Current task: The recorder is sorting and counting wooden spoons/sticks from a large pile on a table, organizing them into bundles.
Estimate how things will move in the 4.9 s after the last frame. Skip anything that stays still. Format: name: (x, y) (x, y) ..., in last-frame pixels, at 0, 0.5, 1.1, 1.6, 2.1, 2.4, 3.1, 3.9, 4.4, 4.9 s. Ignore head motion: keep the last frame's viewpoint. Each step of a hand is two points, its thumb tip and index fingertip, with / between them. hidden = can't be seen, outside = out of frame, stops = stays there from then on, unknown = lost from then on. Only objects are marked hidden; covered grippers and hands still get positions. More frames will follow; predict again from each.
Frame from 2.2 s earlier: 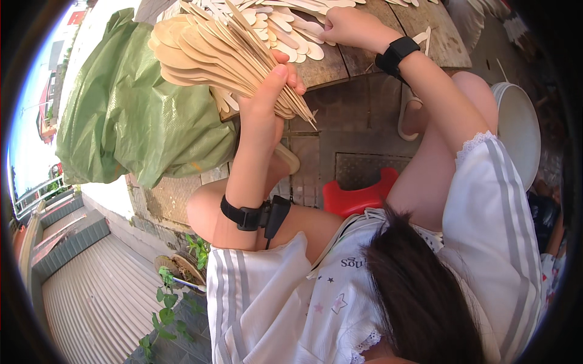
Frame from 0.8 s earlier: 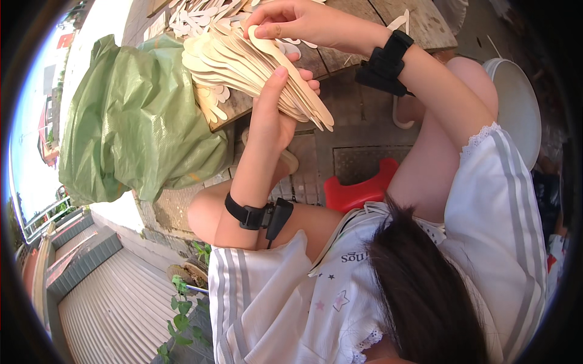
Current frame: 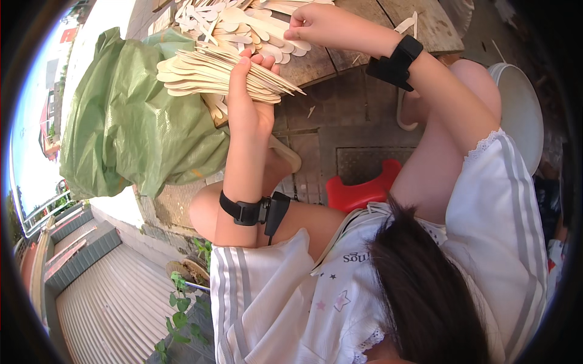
large bundle of wooden spoons: (223, 76) (230, 76) (223, 82) (219, 85) (220, 77) (249, 66) (247, 64) (226, 66) (201, 55) (251, 34)
wooden spoon: (264, 26) (250, 56) hidden hidden hidden hidden hidden hidden hidden hidden
wooden spoon: hidden hidden hidden (291, 43) (288, 54) (285, 65) hidden hidden hidden hidden
wooden spoon: hidden hidden hidden hidden hidden hidden (286, 25) (239, 35) hidden hidden
left hand: (242, 59)/(248, 51) (245, 61)/(253, 46) (240, 65)/(240, 57) (238, 67)/(236, 60) (256, 71)/(246, 57) (281, 71)/(278, 49) (289, 69)/(280, 52) (270, 60)/(260, 41) (259, 44)/(245, 34) (302, 39)/(276, 27)
right hand: (294, 36)/(306, 38) (266, 68)/(293, 74) (268, 56)/(290, 44) (305, 50)/(314, 42) outside (250, 37)/(251, 31) (309, 30)/(317, 27) (280, 57)/(300, 69) (277, 77)/(250, 46) (281, 65)/(266, 46)

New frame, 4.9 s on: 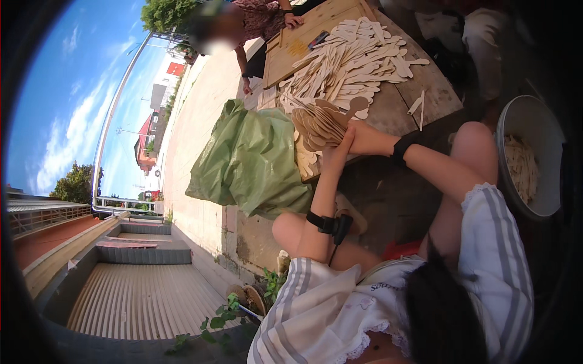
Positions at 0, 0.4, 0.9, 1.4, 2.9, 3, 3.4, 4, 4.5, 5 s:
large bundle of wooden spoons: (322, 126) (318, 123) (325, 121) (345, 122) (374, 56) (350, 27) (305, 14) (313, 26) (308, 32) (310, 31)
left hand: (350, 128)/(339, 120) (346, 132)/(337, 122) (348, 129)/(328, 112) (364, 133)/(315, 99) (380, 202)/(389, 201) (390, 197)/(396, 193) (406, 195)/(409, 192) (362, 186)/(378, 183) (377, 200)/(389, 195) (371, 184)/(383, 179)
right hand: (336, 144)/(330, 133) (333, 148)/(332, 135) (335, 149)/(332, 136) (349, 141)/(342, 121) (368, 70)/(369, 72) (346, 37)/(349, 37) (315, 25)/(313, 14) (324, 24)/(323, 19) (315, 38)/(318, 24) (316, 33)/(324, 27)

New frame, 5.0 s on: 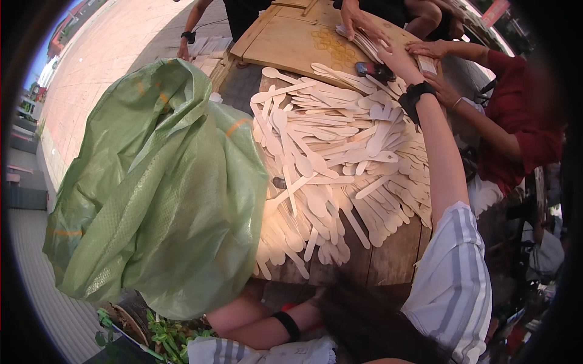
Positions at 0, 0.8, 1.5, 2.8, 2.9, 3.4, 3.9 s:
small bundle of wooden spoons: hidden hidden hidden (412, 260) (415, 260) (389, 271) (399, 273)
left hand: (331, 300)/(341, 294) (335, 292)/(339, 287) (333, 293)/(335, 284) (398, 274)/(409, 277) (394, 268)/(414, 271) (409, 274)/(407, 256) (399, 299)/(425, 279)
right hand: (375, 54)/(381, 54) (477, 329)/(477, 318) (417, 195)/(420, 191) (412, 251)/(403, 253) (416, 242)/(404, 243) (381, 270)/(369, 266) (374, 268)/(369, 260)

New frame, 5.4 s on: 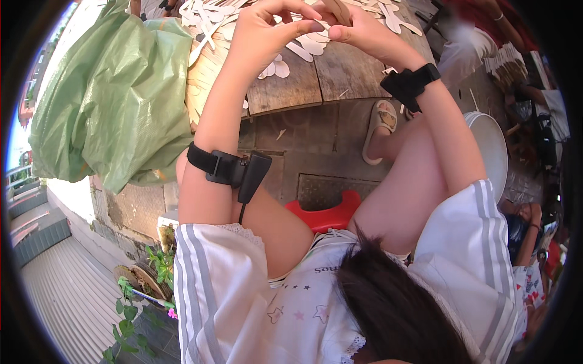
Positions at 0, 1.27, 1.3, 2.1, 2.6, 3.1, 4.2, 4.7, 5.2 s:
small bundle of wooden spoons: (336, 13) (318, 17) (319, 17) (344, 24) (335, 19) (341, 29) (335, 14) (552, 220) (518, 181)
left hand: (307, 27)/(305, 20) (268, 58)/(275, 51) (271, 54)/(276, 48) (321, 45)/(335, 41) (349, 36)/outside (335, 28)/(352, 29) (292, 8)/(280, 8) (314, 64)/(331, 41) (295, 66)/(302, 47)
right hand: (312, 34)/(306, 12) (309, 18)/(330, 37) (310, 17)/(331, 36) outside/(356, 4) (316, 25)/(315, 39) (299, 39)/(302, 35) (312, 17)/(329, 42) (558, 189)/(545, 188) (519, 169)/(506, 170)

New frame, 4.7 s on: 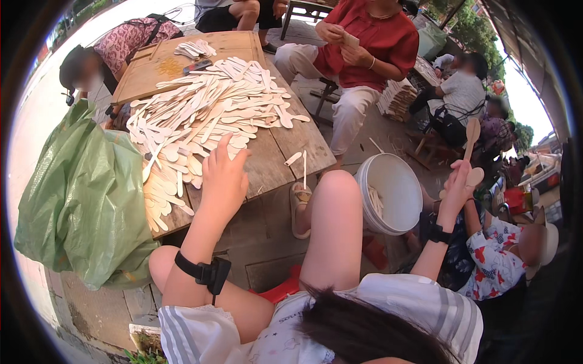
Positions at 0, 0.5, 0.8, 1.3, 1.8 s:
small bundle of wooden spoons: (463, 184) (426, 184) (406, 171) (306, 219) (313, 207)
left hand: (237, 173)/(246, 154) (224, 176)/(228, 161) (235, 179)/(242, 168) (299, 227)/(315, 220) (304, 220)/(311, 214)
right hand: (454, 161)/(442, 171) (421, 175)/(412, 184) (399, 159)/(396, 186) (286, 224)/(294, 233) (290, 216)/(291, 229)

